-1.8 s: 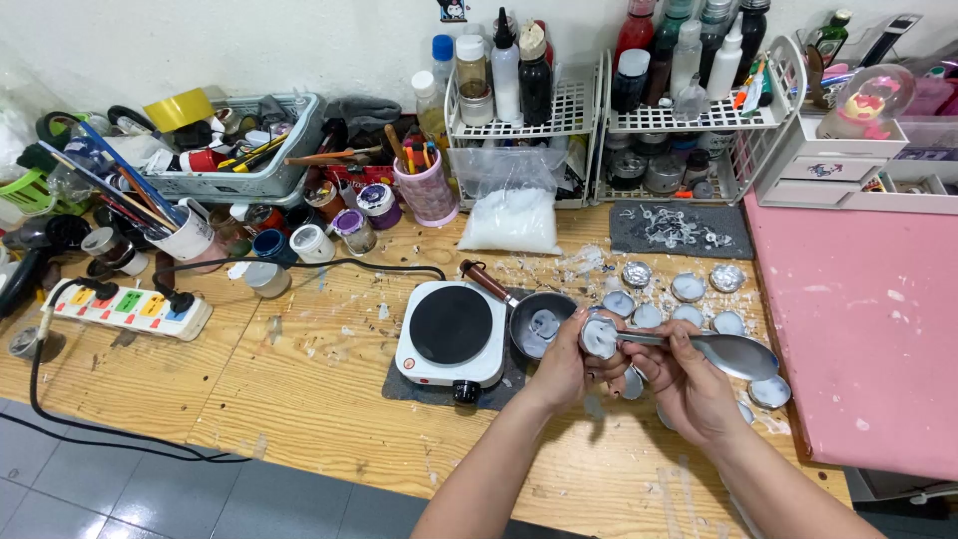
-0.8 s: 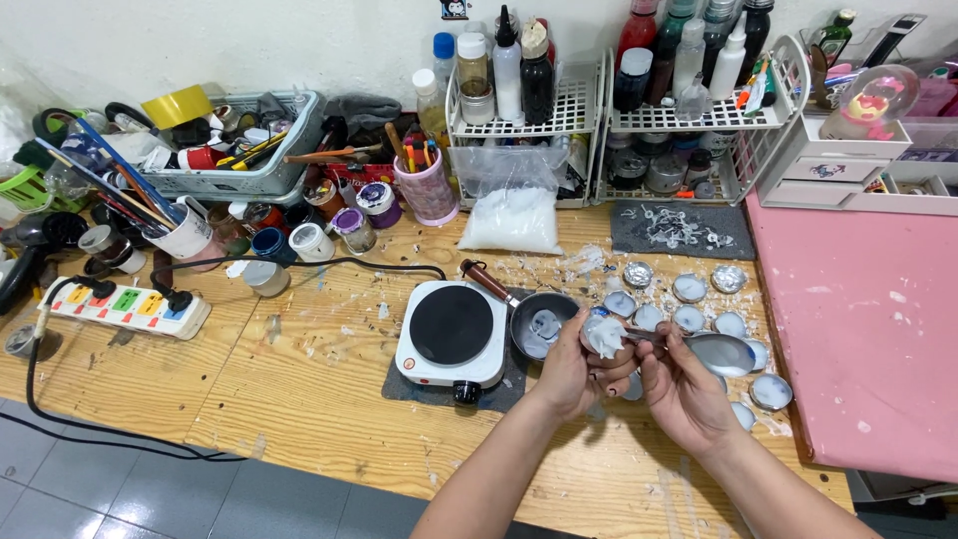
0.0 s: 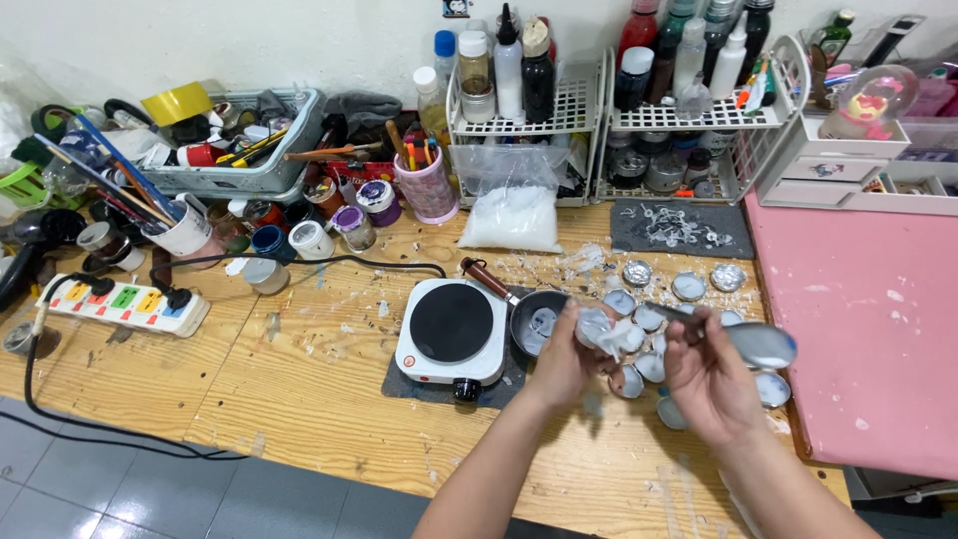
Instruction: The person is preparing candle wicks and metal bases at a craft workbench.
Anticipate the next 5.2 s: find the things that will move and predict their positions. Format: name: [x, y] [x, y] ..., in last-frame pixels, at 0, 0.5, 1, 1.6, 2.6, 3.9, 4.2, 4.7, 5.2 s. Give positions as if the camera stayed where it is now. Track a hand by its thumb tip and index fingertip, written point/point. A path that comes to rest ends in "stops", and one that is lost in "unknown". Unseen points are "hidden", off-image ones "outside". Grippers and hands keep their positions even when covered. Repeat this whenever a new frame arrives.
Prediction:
metal spoon: [721, 331] [793, 329] [718, 367] [740, 351] [595, 318] [646, 305] [656, 300] [656, 312] [673, 299]
aluminium tealight cup: [594, 328] [607, 308] [646, 341] [647, 343] [541, 268] [606, 309] [606, 307] [608, 312] [593, 301]
pale wax chunk: [612, 338] [623, 298] [662, 337] [683, 334] [575, 326] hidden hidden hidden hidden
left hand: [568, 302]/[613, 324] [605, 324]/[600, 292] [649, 372]/[649, 321] [650, 364]/[648, 324] [546, 282]/[533, 250] [595, 302]/[609, 287] [590, 298]/[611, 283] [612, 326]/[612, 276] [583, 302]/[601, 274]
right hand: [716, 320]/[706, 319] [773, 308]/[757, 353] [664, 357]/[671, 324] [676, 351]/[682, 337] [595, 342]/[585, 313] [622, 312]/[617, 300] [624, 309]/[619, 298] [628, 316]/[622, 297] [644, 295]/[626, 298]

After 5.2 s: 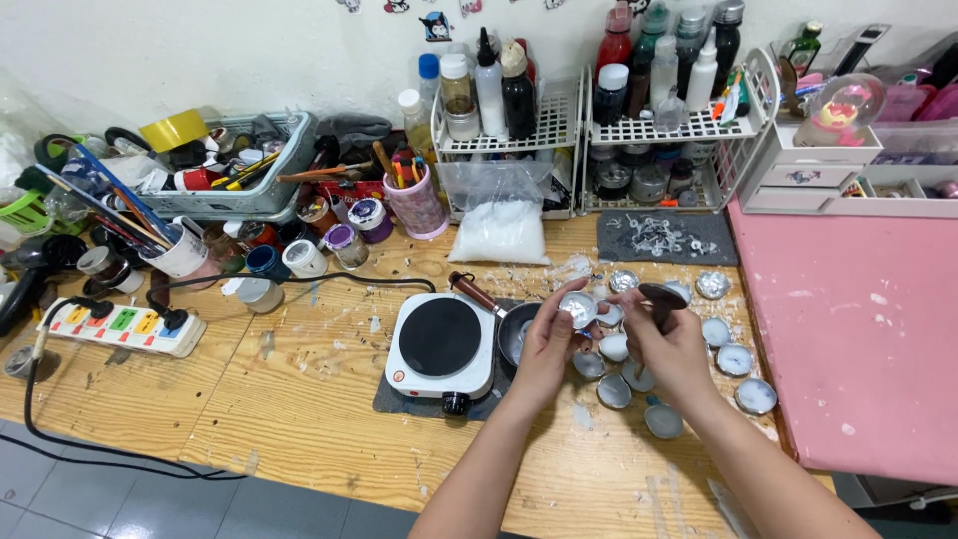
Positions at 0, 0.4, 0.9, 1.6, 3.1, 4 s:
metal spoon: [656, 304] [717, 318] [637, 343] [612, 368] [648, 327] [638, 336]
aluminium tealight cup: [576, 310] [559, 311] [559, 293] [549, 301] [547, 310] [545, 323]
left hand: [565, 311]/[584, 282] [533, 299]/[575, 292] [548, 302]/[553, 271] [540, 299]/[544, 274] [526, 303]/[552, 277] [528, 302]/[561, 318]
right hand: [627, 301]/[610, 305] [726, 294]/[670, 302] [622, 330]/[603, 308] [597, 349]/[586, 323] [635, 318]/[613, 311] [618, 324]/[596, 320]

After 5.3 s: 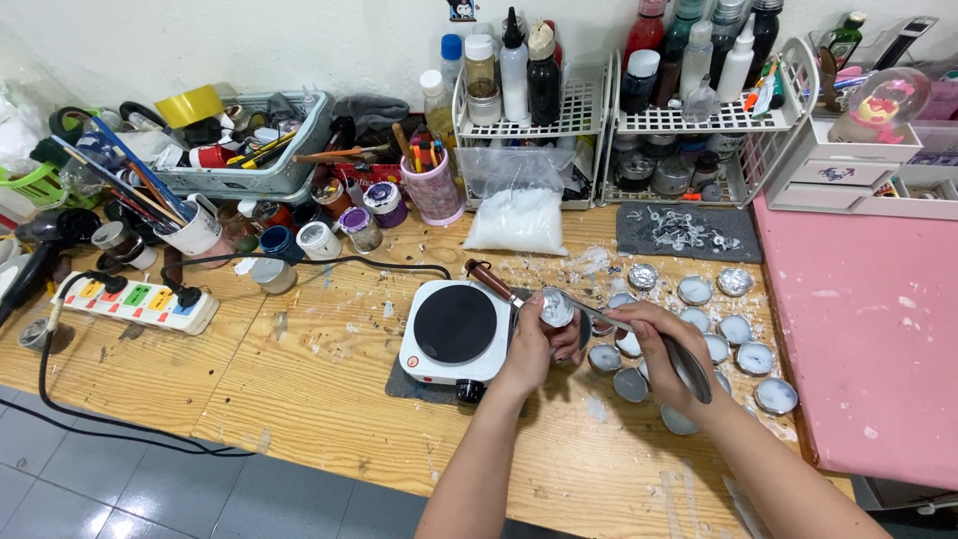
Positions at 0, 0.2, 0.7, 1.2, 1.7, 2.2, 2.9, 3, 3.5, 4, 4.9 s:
metal spoon: [653, 338] [653, 332] [660, 329] [656, 328] [645, 334] [656, 330] [658, 328] [657, 330] [653, 335] [658, 322] [657, 318]
left hand: [539, 294]/[575, 325] [555, 291]/[572, 280] [555, 296]/[564, 278] [538, 288]/[569, 279] [535, 286]/[570, 296] [543, 293]/[575, 311] [536, 285]/[560, 275] [538, 283]/[574, 279] [540, 288]/[572, 303] [549, 285]/[579, 279] [564, 299]/[563, 286]

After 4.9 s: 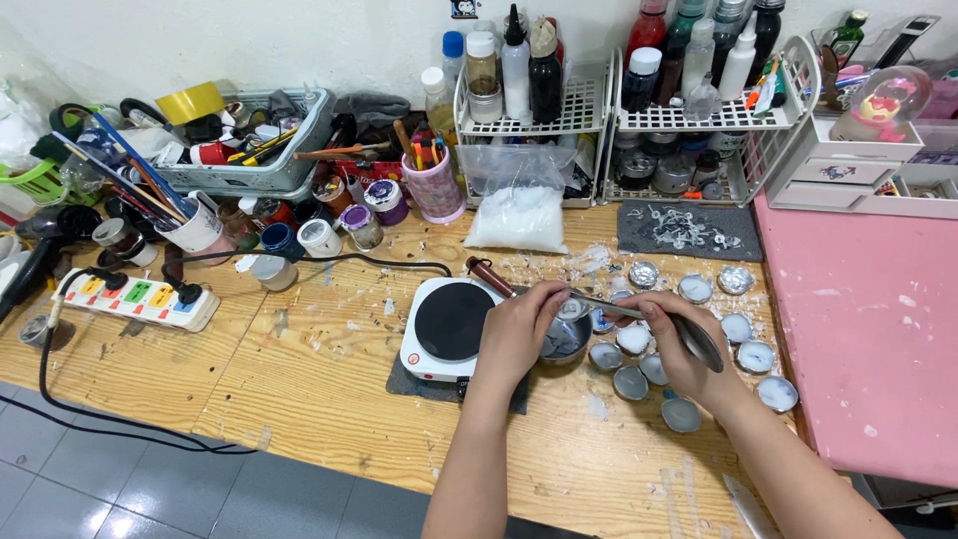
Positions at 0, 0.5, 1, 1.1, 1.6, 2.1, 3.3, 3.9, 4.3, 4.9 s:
metal spoon: [659, 316] [670, 314] [663, 345] [662, 346] [658, 350] [631, 367] [666, 334] [650, 338] [641, 356] [651, 333]
aluminium tealight cup: [570, 305] [572, 297] [560, 300] [559, 301] [554, 304] [555, 304] [558, 325] [563, 305] [559, 301] [556, 309]
left hand: [564, 297]/[564, 284] [558, 288]/[576, 274] [530, 281]/[579, 281] [529, 280]/[582, 286] [526, 283]/[570, 291] [529, 286]/[572, 294] [548, 293]/[579, 329] [549, 286]/[582, 290] [544, 289]/[570, 280] [538, 287]/[572, 299]
right hand: [643, 307]/[622, 302] [659, 299]/[631, 295] [639, 327]/[623, 320] [638, 328]/[620, 322] [639, 334]/[623, 325] [609, 354]/[599, 331] [644, 324]/[618, 319] [638, 322]/[615, 315] [619, 339]/[604, 323] [635, 324]/[613, 317]

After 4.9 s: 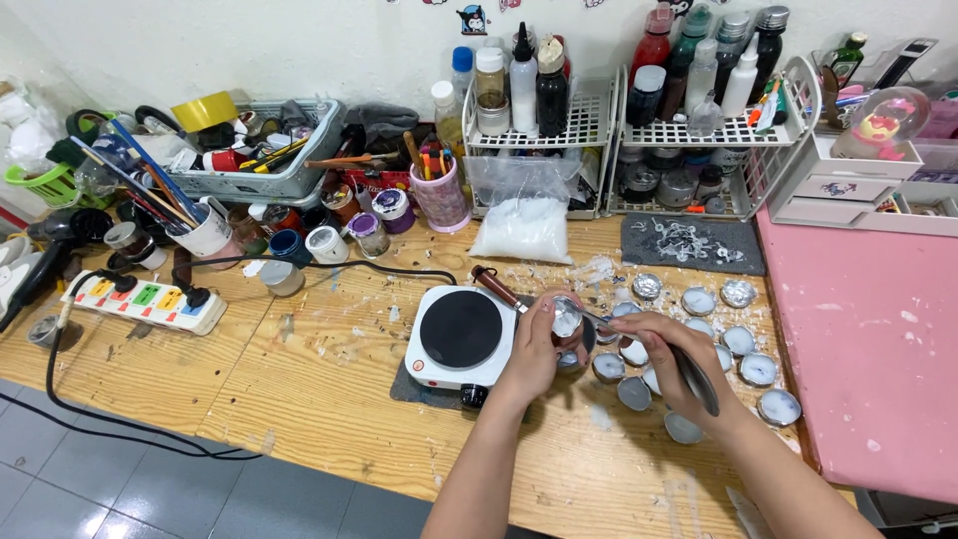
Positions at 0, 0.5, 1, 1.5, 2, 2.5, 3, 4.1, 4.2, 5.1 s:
metal spoon: [659, 343] [671, 345] [677, 332] [656, 342] [663, 341] [681, 344] [667, 327] [674, 350] [672, 349] [666, 346]
aluminium tealight cup: [564, 317] [570, 330] [576, 307] [565, 309] [575, 322] [574, 323] [560, 305] [566, 294] [568, 292] [578, 313]
left hand: [547, 295]/[581, 308] [561, 307]/[590, 329] [546, 289]/[603, 298] [544, 299]/[575, 295] [557, 298]/[588, 317] [552, 298]/[591, 317] [548, 286]/[565, 295] [552, 293]/[575, 273] [556, 294]/[575, 270] [564, 300]/[590, 294]
right hand: [643, 334]/[621, 327] [652, 336]/[625, 331] [663, 322]/[639, 316] [634, 335]/[619, 317] [639, 335]/[621, 323] [649, 344]/[629, 328] [651, 326]/[634, 308] [662, 334]/[647, 324] [657, 338]/[642, 327] [639, 337]/[618, 321]

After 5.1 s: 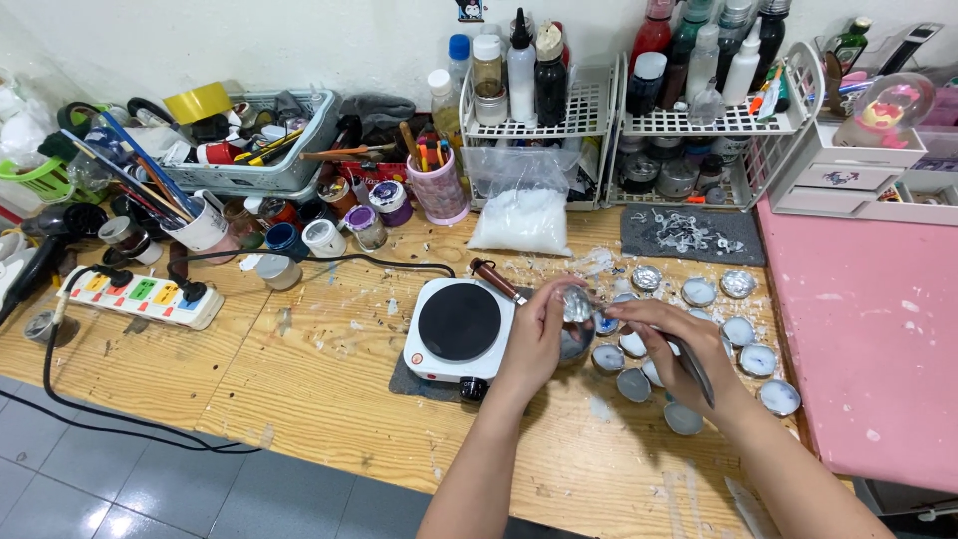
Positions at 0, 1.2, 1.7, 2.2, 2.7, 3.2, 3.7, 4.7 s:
metal spoon: [663, 337] [667, 334] [660, 345] [661, 346] [667, 338] [685, 316] [674, 312] [744, 293]
aluminium tealight cup: [575, 304] [568, 315] [569, 324] [567, 316] [564, 306] [576, 298] [609, 313] [741, 280]
left hand: [561, 291]/[587, 284] [549, 288]/[595, 300] [552, 283]/[596, 312] [568, 290]/[579, 277] [575, 328]/[576, 281] [580, 317]/[583, 275] [613, 328]/[618, 286] [618, 326]/[619, 303]
right hand: [636, 327]/[615, 312] [636, 326]/[614, 316] [625, 349]/[604, 334] [628, 344]/[609, 328] [632, 333]/[613, 314] [676, 300]/[650, 307] [635, 318]/[661, 311] [755, 308]/[763, 282]

